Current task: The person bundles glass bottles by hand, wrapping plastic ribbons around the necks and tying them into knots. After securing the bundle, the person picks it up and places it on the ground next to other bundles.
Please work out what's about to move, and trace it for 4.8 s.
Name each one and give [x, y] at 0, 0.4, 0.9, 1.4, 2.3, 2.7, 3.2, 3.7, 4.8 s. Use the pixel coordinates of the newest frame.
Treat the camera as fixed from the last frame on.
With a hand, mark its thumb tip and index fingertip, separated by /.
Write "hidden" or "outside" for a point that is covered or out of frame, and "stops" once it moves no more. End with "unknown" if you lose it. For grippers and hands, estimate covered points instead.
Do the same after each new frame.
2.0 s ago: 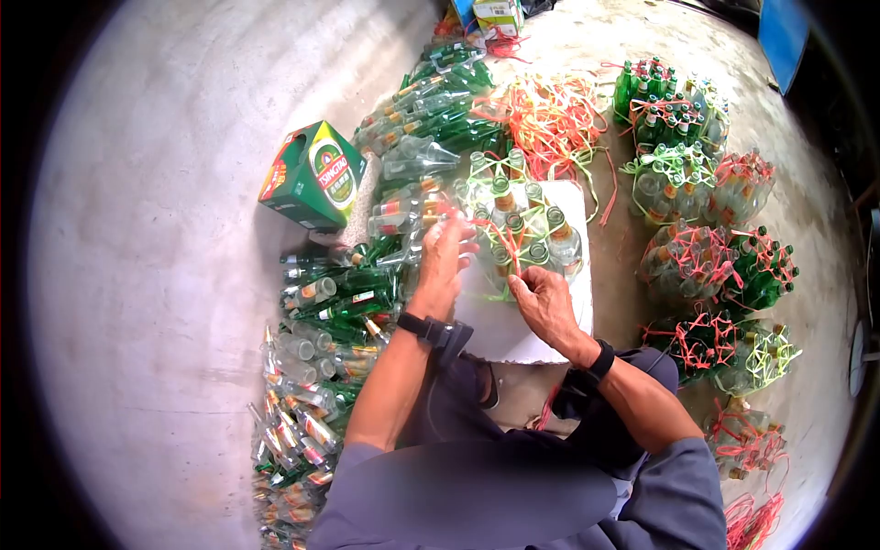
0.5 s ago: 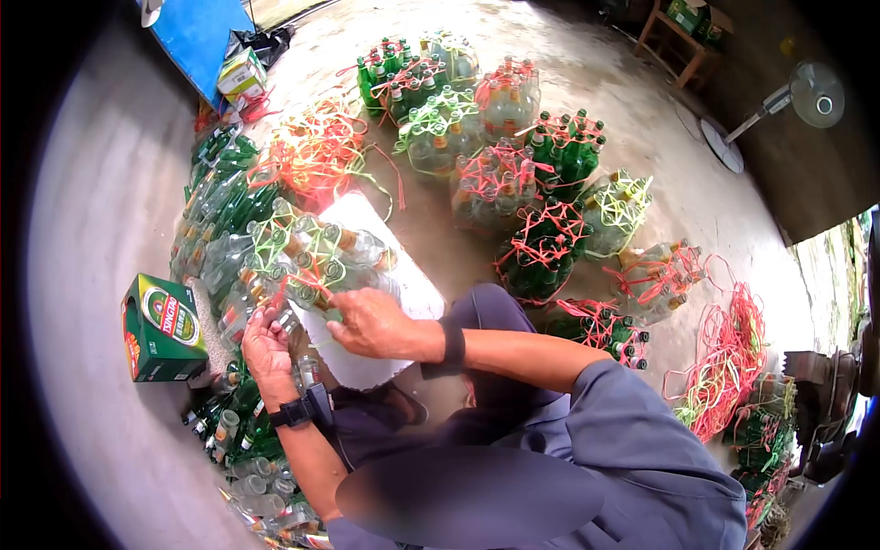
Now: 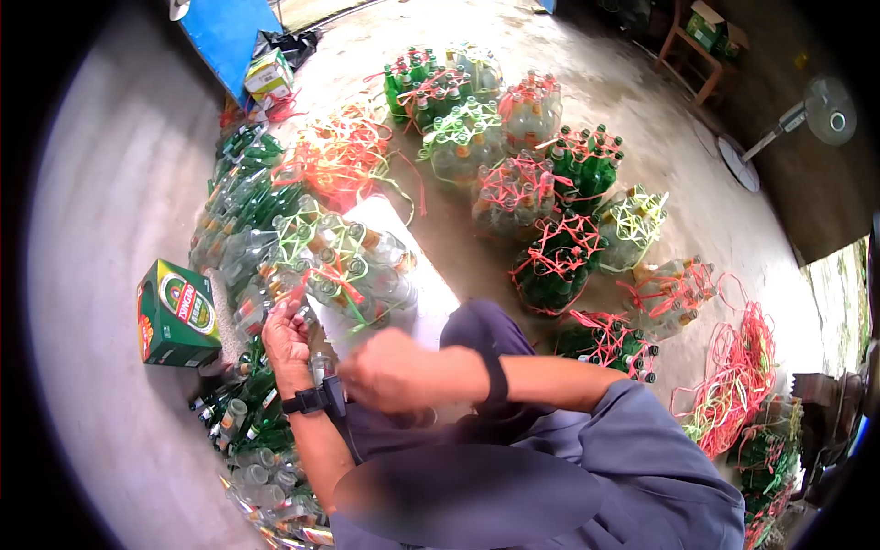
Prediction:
left hand: [279, 298]/[284, 296] [281, 297]/[286, 294] [283, 305]/[287, 302] [233, 340]/[236, 333] [413, 473]/[419, 467] [447, 506]/[452, 503] [437, 497]/[444, 495] [429, 484]/[435, 482] [409, 459]/[416, 460]
right hand: [357, 383]/[364, 375] [458, 305]/[456, 296] [543, 380]/[540, 373] [536, 367]/[529, 360] [522, 370]/[530, 369] [507, 372]/[517, 377] [507, 375]/[517, 380] [510, 372]/[520, 377] [519, 360]/[526, 367]

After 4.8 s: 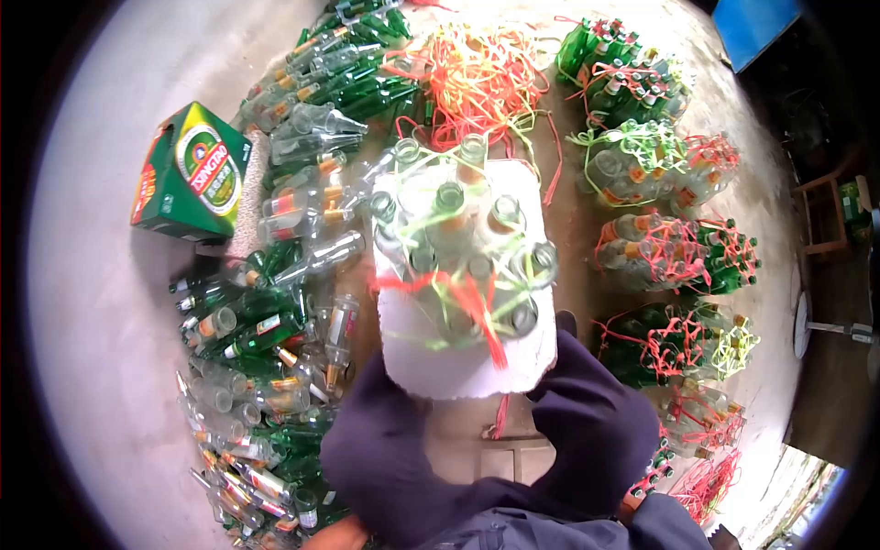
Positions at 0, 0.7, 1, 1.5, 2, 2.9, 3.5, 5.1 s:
left hand: [400, 456]/[404, 458] [385, 443]/[390, 447] [380, 450]/[385, 451] [296, 462]/[294, 447] [354, 441]/[341, 418] [346, 361]/[337, 343] [337, 343]/[327, 334] unknown
right hand: [576, 438]/[575, 444] [580, 390]/[581, 398] [580, 388]/[581, 393] [598, 416]/[599, 418] [603, 277]/[609, 285] [537, 171]/[535, 167] [510, 132]/[495, 107] unknown

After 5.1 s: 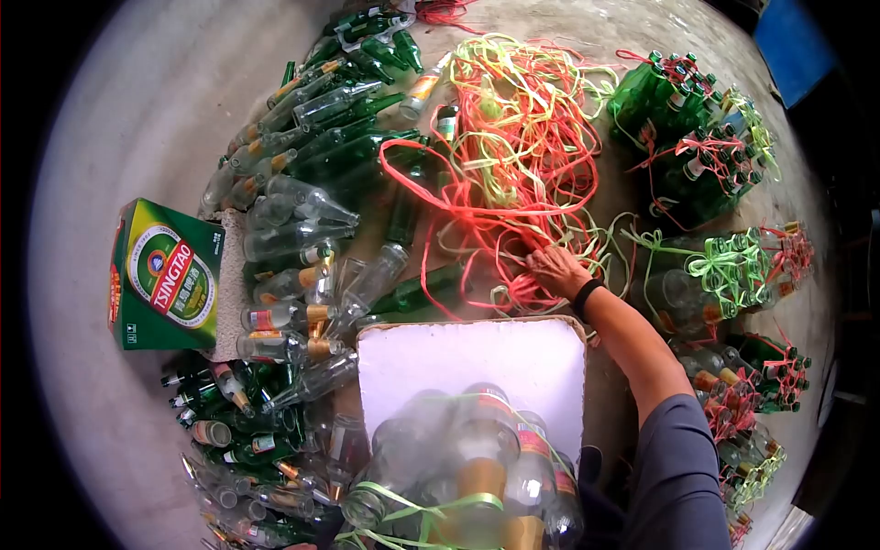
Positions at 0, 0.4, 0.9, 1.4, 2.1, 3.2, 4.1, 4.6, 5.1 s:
tangle of red and yellow-green plastic ribbons: hidden [537, 159] [541, 174] [544, 181] [563, 210] [600, 313] [618, 476] outside [603, 544]

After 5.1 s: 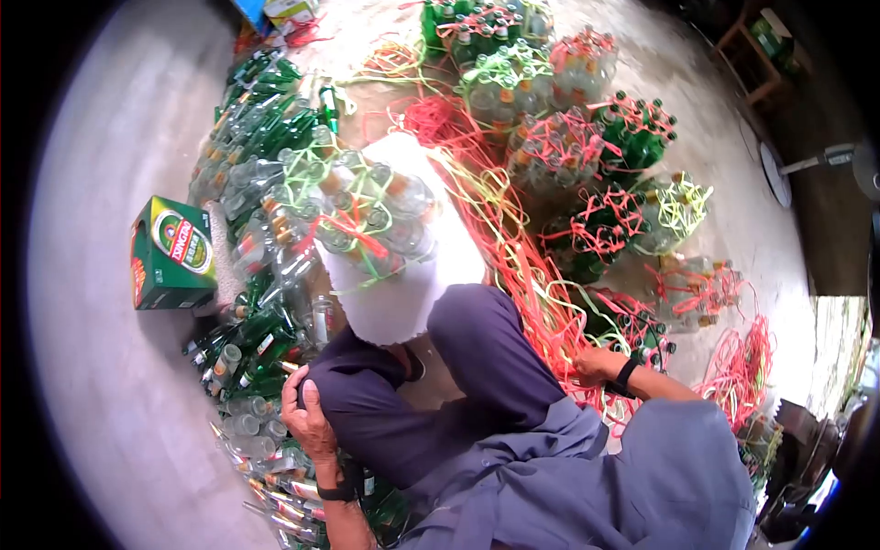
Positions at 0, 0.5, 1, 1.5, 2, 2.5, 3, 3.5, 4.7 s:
tangle of red and yellow-green plastic ribbons: [516, 261] [518, 266] [517, 257] [518, 254] [503, 224] [487, 197] [476, 179] [505, 207] [514, 222]
long light-green plastic ribbon: hidden hidden hidden hidden hidden [384, 73] [384, 73] [384, 73] [425, 134]
left hand: [308, 379]/[307, 368] [310, 377]/[307, 364] [313, 373]/[310, 361] [310, 374]/[309, 362] [309, 376]/[305, 365] [303, 357]/[300, 347] [298, 349]/[293, 344] [295, 342]/[290, 339] [296, 330]/[291, 328]
right hand: [580, 376]/[586, 371] [577, 390]/[575, 389] [560, 342]/[572, 336] [545, 298]/[545, 290] [563, 293]/[566, 287] [442, 147]/[448, 139] [439, 158]/[444, 142] [511, 259]/[518, 263] [450, 150]/[455, 156]

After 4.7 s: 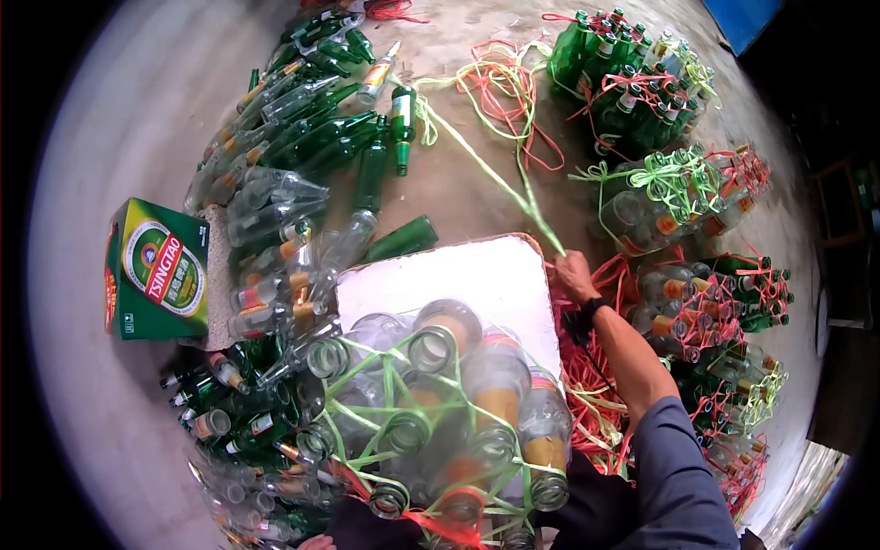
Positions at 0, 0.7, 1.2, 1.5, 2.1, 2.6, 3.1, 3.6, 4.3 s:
long light-green plastic ribbon: [523, 203] [592, 262] [647, 277] [640, 278] [620, 296] [514, 195] stops
left hand: outside/[331, 547] outside outside outside outside outside outside outside outside
right hand: [557, 251]/[559, 260] [655, 379]/[640, 383] [727, 442]/[700, 439] [719, 465]/[692, 464] [652, 503]/[646, 509] outside/[607, 543] [429, 457]/[408, 376] [448, 439]/[384, 384] [404, 546]/[476, 457]

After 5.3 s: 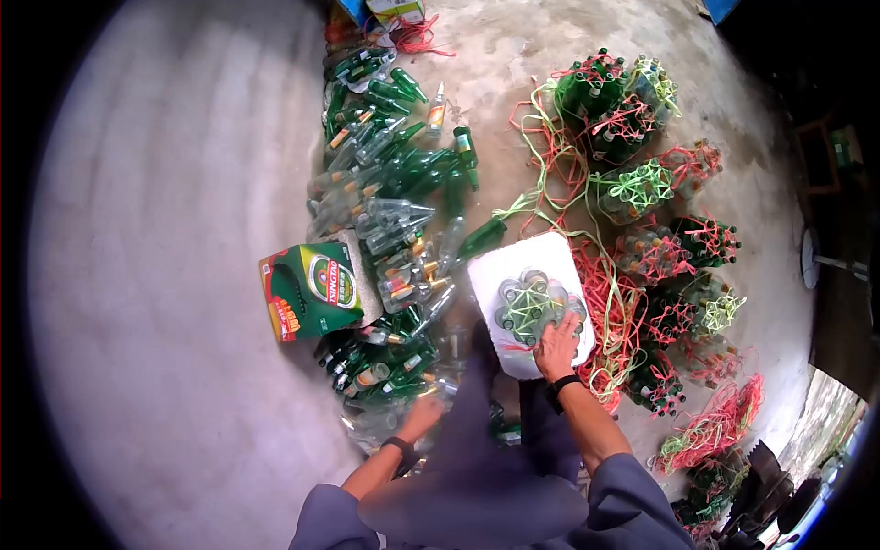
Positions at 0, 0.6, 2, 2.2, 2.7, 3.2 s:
left hand: [442, 404]/[441, 405] [453, 416]/[449, 418] [481, 380]/[481, 378] [473, 378]/[474, 376] [500, 382]/[500, 382] [501, 377]/[501, 378]
right hand: [543, 341]/[553, 326] [549, 336]/[554, 327] [549, 343]/[533, 321] [537, 336]/[525, 308] stops

